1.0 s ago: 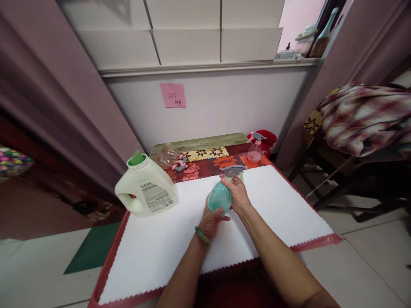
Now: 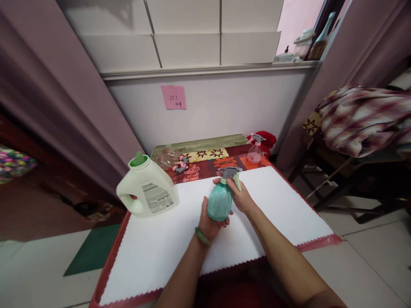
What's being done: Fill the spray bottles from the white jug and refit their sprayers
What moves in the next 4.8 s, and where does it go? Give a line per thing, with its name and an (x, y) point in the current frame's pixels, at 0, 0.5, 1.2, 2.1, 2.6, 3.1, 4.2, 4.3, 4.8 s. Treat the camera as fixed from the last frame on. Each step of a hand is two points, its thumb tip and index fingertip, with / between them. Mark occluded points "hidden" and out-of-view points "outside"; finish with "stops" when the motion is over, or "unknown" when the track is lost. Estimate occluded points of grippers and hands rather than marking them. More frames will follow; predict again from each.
green translucent spray bottle: (220, 201) (221, 199) (221, 204) (221, 205) (221, 204) (220, 204) (232, 188) (240, 181) (265, 161)
grey and green sprayer head: (230, 174) (229, 172) (231, 173) (231, 176) (231, 174) (233, 178) (244, 162) (251, 155) (270, 144)
left hand: (206, 197)/(228, 204) (216, 204)/(219, 193) (203, 198)/(228, 202) (211, 201)/(226, 202) (210, 200)/(224, 200) (210, 198)/(222, 197) (206, 195)/(220, 193) (207, 195)/(219, 194) (215, 197)/(222, 198)
right hand: (227, 178)/(218, 178) (221, 178)/(225, 175) (226, 178)/(222, 182) (217, 182)/(218, 187) (222, 181)/(222, 182) (219, 180)/(223, 187) (227, 187)/(236, 180) (234, 180)/(243, 173) (256, 164)/(269, 154)

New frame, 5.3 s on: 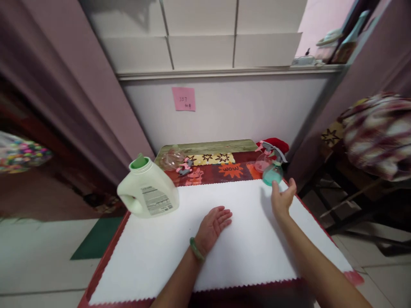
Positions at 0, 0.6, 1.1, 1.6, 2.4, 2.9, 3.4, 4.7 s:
pink translucent spray bottle: (170, 163) (170, 163) (172, 161) (172, 160) (228, 193) (205, 227) (205, 243) (218, 235)
grey and pink sprayer head with tube: (184, 171) (184, 171) (188, 163) (187, 163) (253, 195) (227, 189) (233, 195) (247, 193)
left hand: (217, 208)/(223, 209) (217, 185)/(213, 185) (180, 161)/(173, 163) (184, 158)/(178, 160) (215, 202)/(216, 202) (219, 235)/(188, 215) (216, 250)/(193, 230) (226, 252)/(207, 219)
right hand: (270, 180)/(287, 176) (236, 192)/(236, 192) (234, 191)/(234, 192) (233, 190)/(232, 193) (225, 197)/(231, 182) (231, 188)/(222, 192) (227, 192)/(223, 207) (238, 189)/(237, 197)

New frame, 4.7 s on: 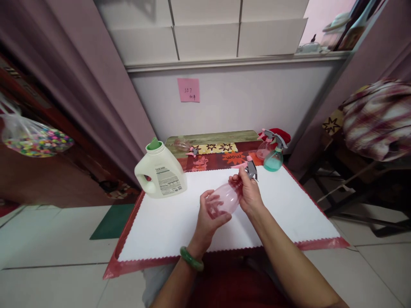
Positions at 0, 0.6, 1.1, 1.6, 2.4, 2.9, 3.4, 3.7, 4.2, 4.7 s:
pink translucent spray bottle: (224, 200) (202, 192) (209, 181) (214, 176) (216, 179) stops
grey and pink sprayer head with tube: (249, 169) (263, 147) (245, 166) (253, 174) stops
white jug with green spout: (161, 173) (161, 173) (161, 173) (161, 173) (161, 173) (163, 176) (171, 177) (172, 186) (164, 188) (164, 186)
left hand: (230, 215)/(213, 193) (192, 199)/(203, 195) (215, 191)/(202, 178) (217, 186)/(207, 173) (176, 189)/(165, 187) (148, 177)/(148, 178) (151, 175)/(149, 178) (153, 179)/(149, 182) (126, 198)/(132, 190) (144, 198)/(147, 189)
right hand: (241, 165)/(240, 174) (257, 144)/(258, 155) (245, 166)/(250, 170) (256, 174)/(261, 173) (237, 195)/(239, 192) (236, 197)/(237, 196) (183, 196)/(193, 172) (180, 189)/(181, 181) (180, 189)/(181, 178) (184, 183)/(184, 174)

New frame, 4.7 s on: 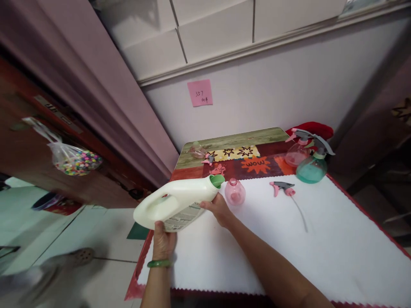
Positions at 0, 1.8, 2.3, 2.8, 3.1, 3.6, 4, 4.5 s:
white jug with green spout: (179, 203) (171, 200) (171, 198) stops
left hand: (158, 220)/(163, 205) (157, 212)/(149, 202) (156, 210)/(148, 200) (157, 209)/(146, 199) (157, 209)/(146, 198) stops
right hand: (198, 204)/(199, 191) (205, 201)/(211, 194) stops

